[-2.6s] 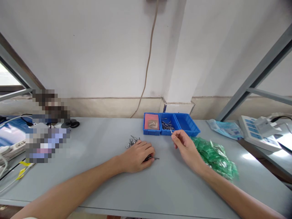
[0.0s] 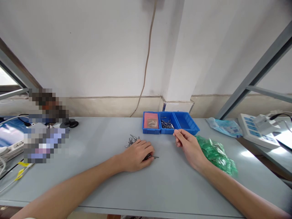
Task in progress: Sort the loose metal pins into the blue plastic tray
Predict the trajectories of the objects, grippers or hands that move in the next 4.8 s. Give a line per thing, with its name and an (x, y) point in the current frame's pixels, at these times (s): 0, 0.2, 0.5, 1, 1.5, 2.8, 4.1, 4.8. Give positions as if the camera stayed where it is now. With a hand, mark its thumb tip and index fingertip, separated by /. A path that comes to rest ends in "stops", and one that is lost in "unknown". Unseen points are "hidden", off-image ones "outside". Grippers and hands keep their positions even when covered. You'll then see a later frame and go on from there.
thin metal pin: (155, 158) (155, 158) (155, 158) (155, 158) (156, 157) (157, 153) (167, 136) (174, 133)
right hand: (175, 130)/(175, 137) (175, 129)/(174, 132) (175, 129)/(174, 128) (159, 158)/(161, 157) (158, 156)/(162, 160) (161, 152)/(156, 152) (168, 138)/(167, 139) (175, 135)/(171, 135)

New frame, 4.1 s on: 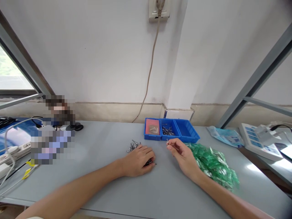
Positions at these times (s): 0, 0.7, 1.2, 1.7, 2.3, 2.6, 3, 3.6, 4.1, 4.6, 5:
pile of metal pins: (139, 154) (139, 154) (140, 155) (139, 155) (144, 161) (143, 161) (142, 160) (143, 160) (145, 160) (145, 160) (145, 157)
thin metal pin: (167, 142) (174, 140) (175, 141) (178, 142) (181, 142) (181, 143) (180, 143) (178, 143) (177, 143) (172, 143) (174, 142)
left hand: (153, 165)/(152, 163) (153, 165)/(152, 163) (153, 165)/(151, 164) (152, 165)/(151, 164) (156, 168)/(153, 155) (157, 167)/(150, 151) (155, 165)/(148, 149) (155, 162)/(148, 155) (154, 162)/(149, 159) (152, 161)/(151, 160) (151, 159)/(150, 159)
right hand: (168, 145)/(168, 146) (175, 142)/(172, 142) (175, 143)/(173, 143) (179, 144)/(177, 144) (181, 144)/(181, 146) (181, 145)/(181, 146) (180, 145)/(182, 146) (179, 145)/(180, 148) (177, 144)/(178, 147) (173, 144)/(173, 148) (174, 144)/(173, 148)

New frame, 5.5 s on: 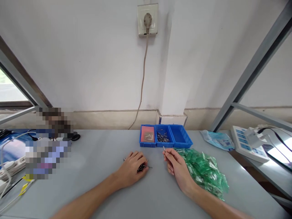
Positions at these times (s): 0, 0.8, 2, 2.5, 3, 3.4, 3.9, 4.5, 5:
pile of metal pins: (140, 166) (139, 168) (139, 168) (140, 169) (140, 174) (140, 172) (139, 170) stops
left hand: (146, 167)/(145, 167) (147, 170)/(146, 169) (147, 172)/(147, 168) (147, 176)/(148, 168) (150, 193)/(153, 164) (149, 182)/(152, 166) (147, 176)/(152, 164) stops

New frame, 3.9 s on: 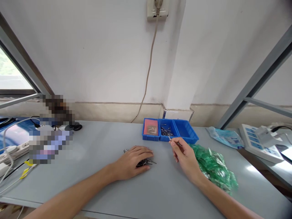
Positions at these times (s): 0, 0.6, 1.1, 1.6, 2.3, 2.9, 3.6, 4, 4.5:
thin metal pin: (170, 139) (169, 140) (169, 140) (164, 142) (162, 143) (160, 145) (164, 142) (162, 146) (161, 147)
left hand: (150, 169)/(156, 157) (150, 168)/(157, 156) (149, 169)/(156, 158) (150, 167)/(152, 155) (150, 164)/(151, 157) (149, 164)/(149, 158) stops
right hand: (172, 141)/(170, 144) (172, 142)/(169, 145) (171, 141)/(168, 143) (166, 143)/(166, 146) (163, 143)/(161, 147) (160, 147)/(163, 150) (165, 142)/(163, 146) (162, 146)/(163, 148) (162, 146)/(160, 151)

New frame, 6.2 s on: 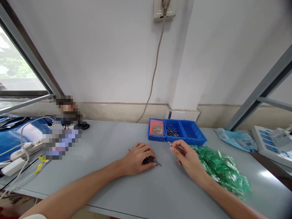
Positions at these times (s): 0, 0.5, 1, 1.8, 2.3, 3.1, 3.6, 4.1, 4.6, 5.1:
thin metal pin: (171, 144) (171, 143) (174, 140) (170, 144) (173, 138) (181, 135) hidden hidden hidden hidden
thin metal pin: hidden hidden hidden hidden hidden hidden hidden (156, 164) (158, 163) (161, 160)
right hand: (171, 147)/(173, 150) (172, 145)/(172, 148) (175, 143)/(174, 146) (172, 145)/(172, 149) (174, 140)/(178, 149) (182, 134)/(182, 141) (185, 133)/(179, 138) (161, 168)/(162, 164) (163, 162)/(165, 166) (167, 158)/(168, 163)

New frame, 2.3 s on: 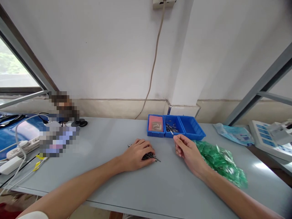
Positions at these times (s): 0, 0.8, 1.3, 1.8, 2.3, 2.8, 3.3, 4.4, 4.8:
thin metal pin: (173, 134) (181, 130) hidden hidden hidden hidden hidden hidden hidden
thin metal pin: hidden hidden hidden (156, 159) (158, 158) (160, 155) (161, 152) (165, 147) (165, 144)
right hand: (174, 135)/(177, 145) (182, 130)/(181, 137) (185, 129)/(179, 133) (160, 163)/(162, 159) (163, 157)/(164, 161) (166, 153)/(167, 158) (167, 152)/(167, 156) (172, 147)/(171, 151) (171, 145)/(166, 146)

